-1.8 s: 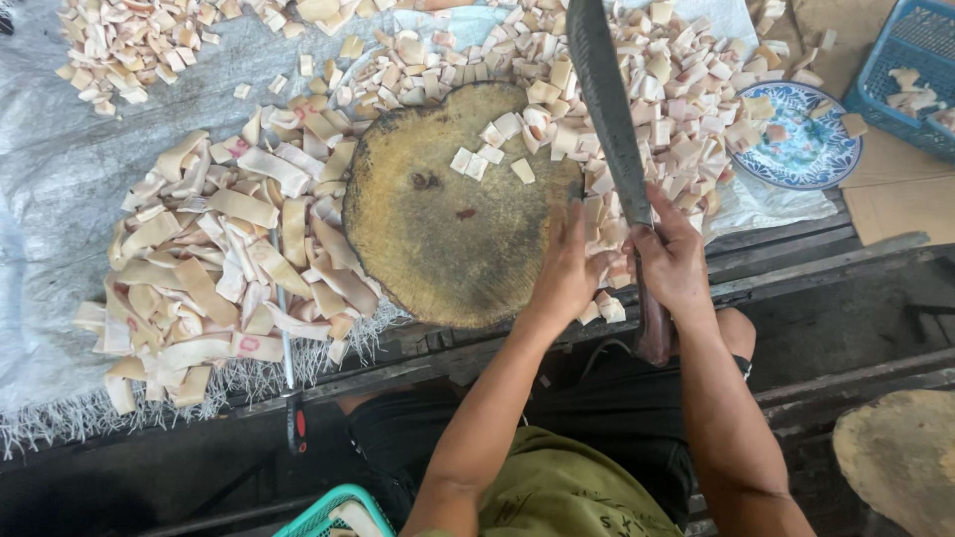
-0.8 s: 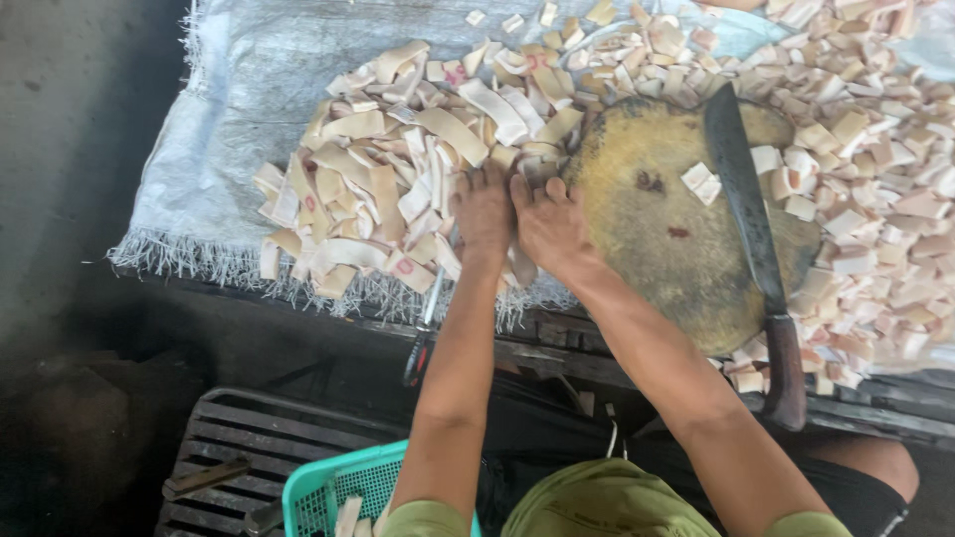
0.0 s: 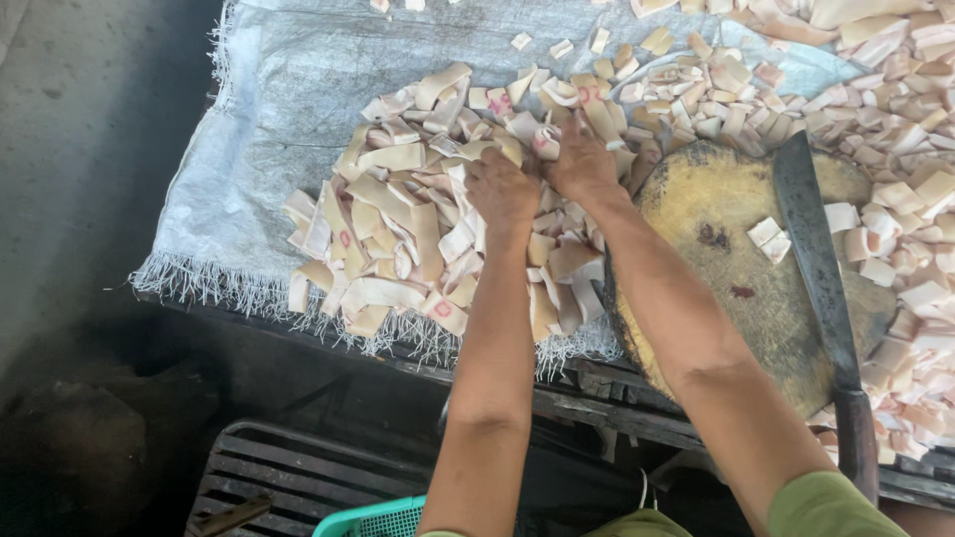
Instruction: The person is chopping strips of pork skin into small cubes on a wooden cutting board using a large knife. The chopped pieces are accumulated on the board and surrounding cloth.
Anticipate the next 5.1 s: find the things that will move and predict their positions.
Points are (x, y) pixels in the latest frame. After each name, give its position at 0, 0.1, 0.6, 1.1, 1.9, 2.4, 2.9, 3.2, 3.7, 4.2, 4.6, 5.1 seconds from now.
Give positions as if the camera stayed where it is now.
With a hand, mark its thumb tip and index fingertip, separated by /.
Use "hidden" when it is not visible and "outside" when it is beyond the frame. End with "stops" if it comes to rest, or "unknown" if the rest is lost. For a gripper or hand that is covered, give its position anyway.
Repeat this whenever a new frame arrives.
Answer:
bunch of pork skin strips: hidden hidden (500, 154) (531, 134) (671, 181) (715, 274) stops
pale pork skin strip: hidden hidden hidden hidden hidden hidden hidden hidden (538, 177) (569, 181) (567, 177) (651, 232)
left hand: (535, 156)/(493, 156) (541, 164)/(493, 149) (511, 181)/(503, 166) (544, 161)/(533, 130) (671, 237)/(656, 183) (693, 320)/(695, 254) (584, 192)/(571, 154) (580, 179)/(556, 155) (547, 197)/(541, 189) (581, 219)/(582, 200) (585, 213)/(579, 189) (653, 254)/(660, 203)
right hand: (537, 165)/(573, 116) (545, 156)/(572, 103) (586, 124)/(603, 108) (559, 122)/(588, 118) (678, 187)/(680, 164) (725, 283)/(731, 269) (631, 189)/(606, 162) (634, 174)/(627, 162) (582, 130)/(608, 100) (580, 145)/(594, 103) (612, 118)/(636, 78) (720, 214)/(741, 165)

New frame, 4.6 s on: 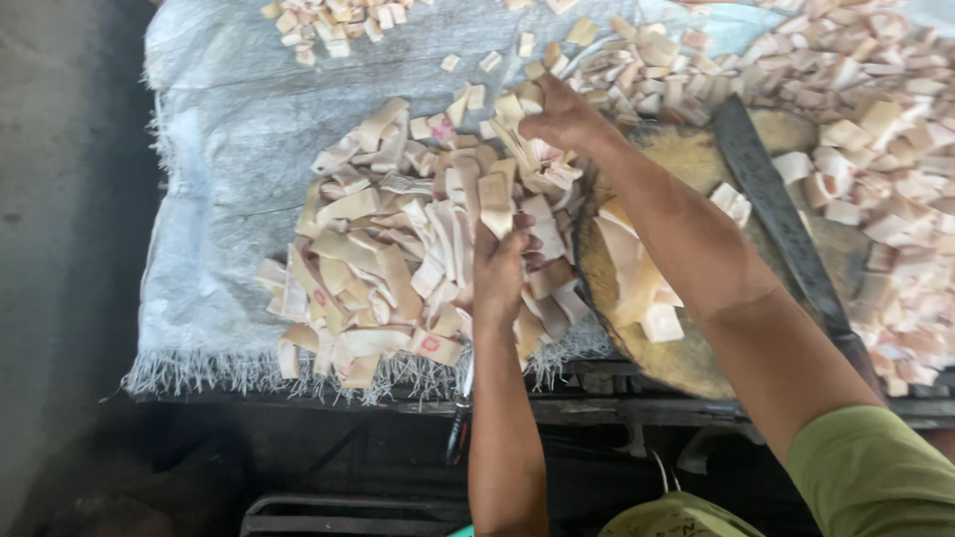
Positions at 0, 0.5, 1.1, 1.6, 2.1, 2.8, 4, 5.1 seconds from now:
large knife with dark handle: (803, 261) (803, 261) (794, 286) (874, 335) (866, 351) (809, 373) (819, 389) (889, 344)
pale pork skin strip: (495, 203) (574, 252) (657, 284) (786, 352) (791, 363) (794, 360) (803, 363) hidden
left hand: (521, 234)/(511, 211) (582, 272)/(575, 222) (670, 303)/(660, 251) (747, 368)/(772, 340) (731, 391)/(748, 353) (726, 373)/(753, 357) (735, 352)/(745, 328) (823, 345)/(820, 329)
right hand: (526, 133)/(540, 89) (645, 209)/(654, 155) (815, 343)/(858, 314) (903, 450)/(917, 426) (924, 480)/outside (887, 489)/(889, 441) (876, 518)/(900, 470) (947, 432)/outside

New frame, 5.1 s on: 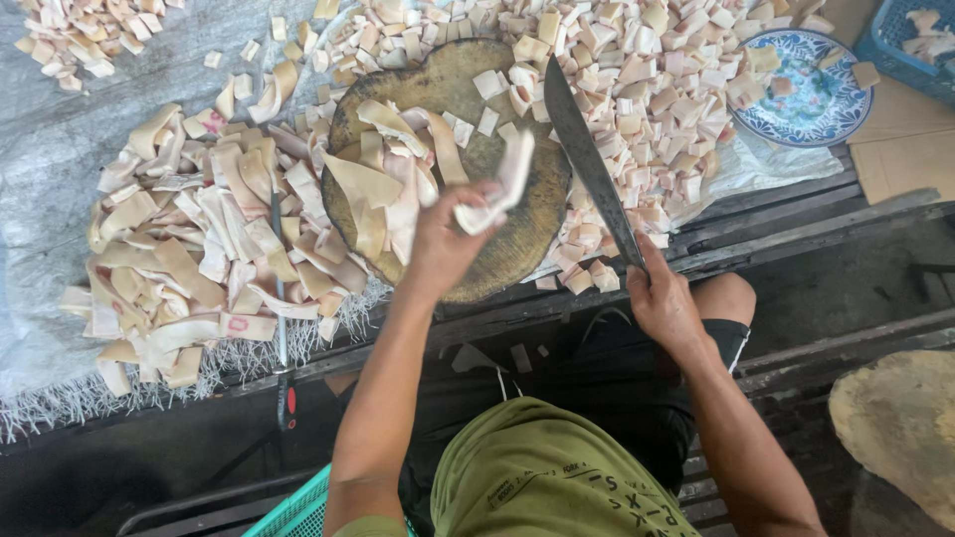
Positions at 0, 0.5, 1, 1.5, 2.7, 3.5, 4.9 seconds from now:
large knife with dark handle: (612, 216) (664, 192) (630, 206) (600, 208) (577, 226) (587, 235) (595, 235)
whitish pork skin strip: (504, 186) (526, 227) (528, 231) (520, 238) (524, 234) hidden hidden
long pinkish tan pork skin strip: (446, 149) (446, 149) (446, 149) (446, 149) (446, 149) (441, 133) (530, 220)
left hand: (504, 218)/(496, 204) (518, 263)/(511, 219) (520, 253)/(518, 215) (499, 264)/(494, 235) (491, 245)/(470, 214) (474, 172)/(430, 140) (510, 250)/(520, 205)
right hand: (632, 270)/(641, 230) (670, 291)/(697, 257) (643, 297)/(667, 256) (622, 305)/(641, 259) (619, 332)/(629, 295) (618, 302)/(619, 258) (619, 305)/(627, 260)

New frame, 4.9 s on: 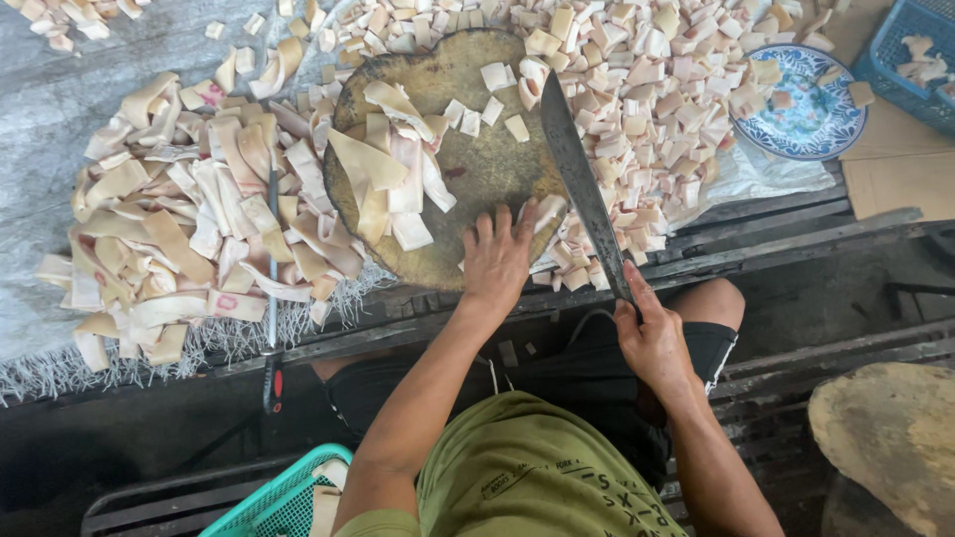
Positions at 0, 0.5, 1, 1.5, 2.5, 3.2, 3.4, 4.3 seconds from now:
large knife with dark handle: (601, 236) (574, 241) (559, 248) (556, 255) (581, 235) (550, 286) (614, 214) (651, 205)
long pinkish tan pork skin strip: (537, 218) (529, 230) (514, 242) (502, 259) (507, 247) hidden hidden hidden
wide pinkish pork skin strip: hidden hidden hidden hidden (408, 172) (408, 172) (408, 161) (486, 127)
left hand: (515, 247)/(528, 203) (509, 257)/(506, 224) (482, 285)/(466, 248) (482, 279)/(475, 257) (500, 271)/(488, 246) (406, 214)/(390, 161) (401, 200)/(380, 161) (505, 153)/(480, 134)
right hand: (622, 306)/(631, 262) (610, 330)/(609, 282) (596, 326)/(593, 282) (595, 331)/(593, 285) (611, 335)/(623, 299) (607, 352)/(599, 308) (639, 272)/(641, 234) (658, 276)/(670, 232)

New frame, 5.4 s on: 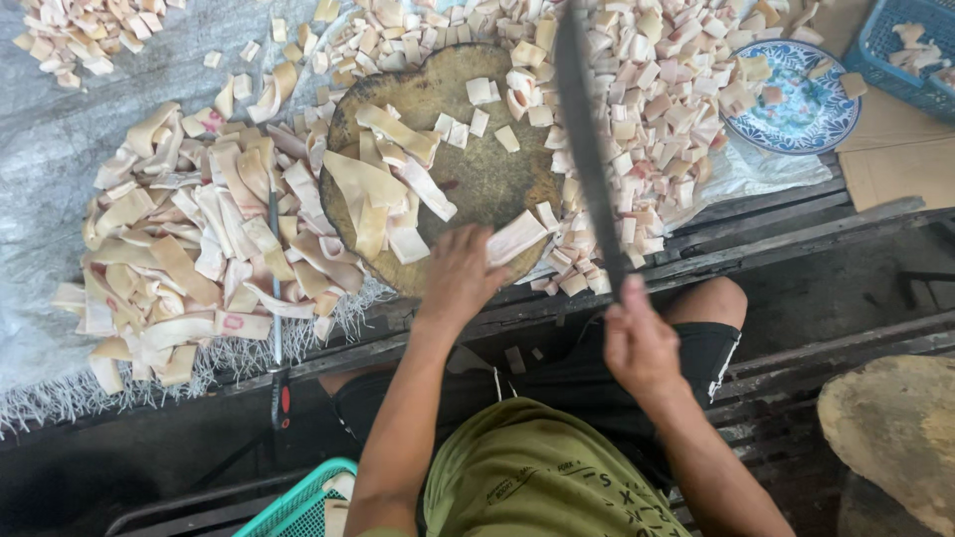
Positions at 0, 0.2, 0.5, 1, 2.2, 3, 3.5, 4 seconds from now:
large knife with dark handle: (598, 209) (561, 239) (543, 252) (538, 249) (513, 259) (555, 321) (602, 233) (599, 227)
wide pinkish pork skin strip: (515, 239) (496, 251) (498, 249) (499, 249) (492, 248) hidden hidden hidden
narrow white pork skin strip: (428, 189) (428, 189) (428, 189) (428, 189) (428, 189) (385, 170) (500, 230) (499, 261)
left hand: (505, 272)/(485, 232) (475, 280)/(462, 249) (479, 276)/(469, 248) (488, 271)/(477, 246) (463, 242)/(435, 217) (384, 182)/(367, 162) (478, 257)/(492, 234) (470, 300)/(467, 270)
right hand: (614, 314)/(626, 272) (601, 321)/(602, 273) (591, 324)/(586, 279) (585, 327)/(579, 283) (571, 341)/(561, 312) (602, 391)/(594, 342) (628, 289)/(628, 246) (614, 318)/(627, 284)

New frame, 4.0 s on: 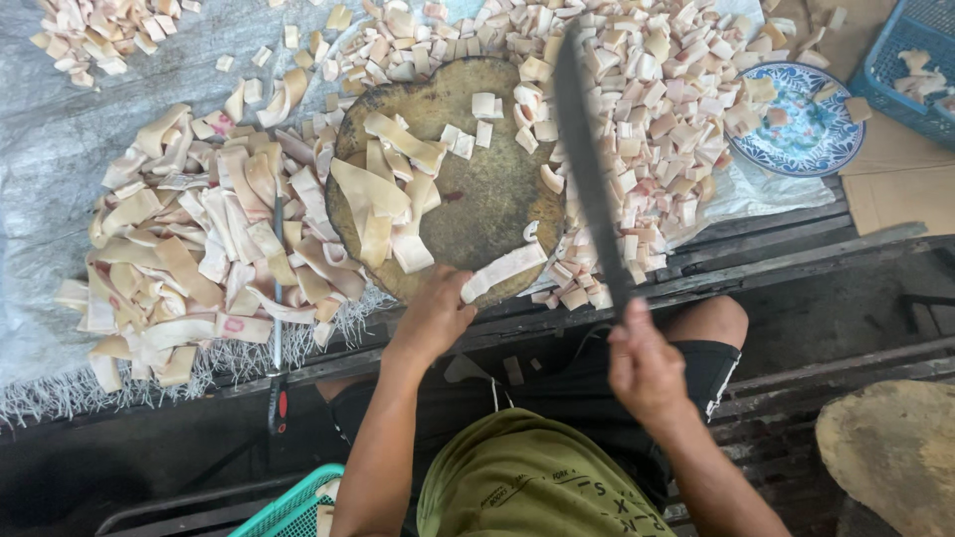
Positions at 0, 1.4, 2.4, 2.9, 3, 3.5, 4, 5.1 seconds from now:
large knife with dark handle: (604, 239) (532, 269) (572, 253) (639, 208) (639, 205) (605, 240) (546, 259) (576, 242)
long cream pork skin strip: (373, 209) (373, 209) (355, 232) (343, 218) (323, 196) (525, 253) (509, 281) (494, 282)
left hand: (472, 306)/(470, 276) (496, 279)/(488, 260) (371, 249)/(352, 234) (345, 210)/(328, 191) (332, 184)/(318, 165) (474, 296)/(490, 300) (455, 308)/(457, 288) (458, 287)/(474, 274)
right hand: (616, 330)/(630, 296) (585, 350)/(578, 304) (615, 319)/(613, 280) (654, 259)/(661, 222) (655, 260)/(664, 223) (626, 317)/(636, 274) (590, 338)/(583, 293) (603, 342)/(608, 302)

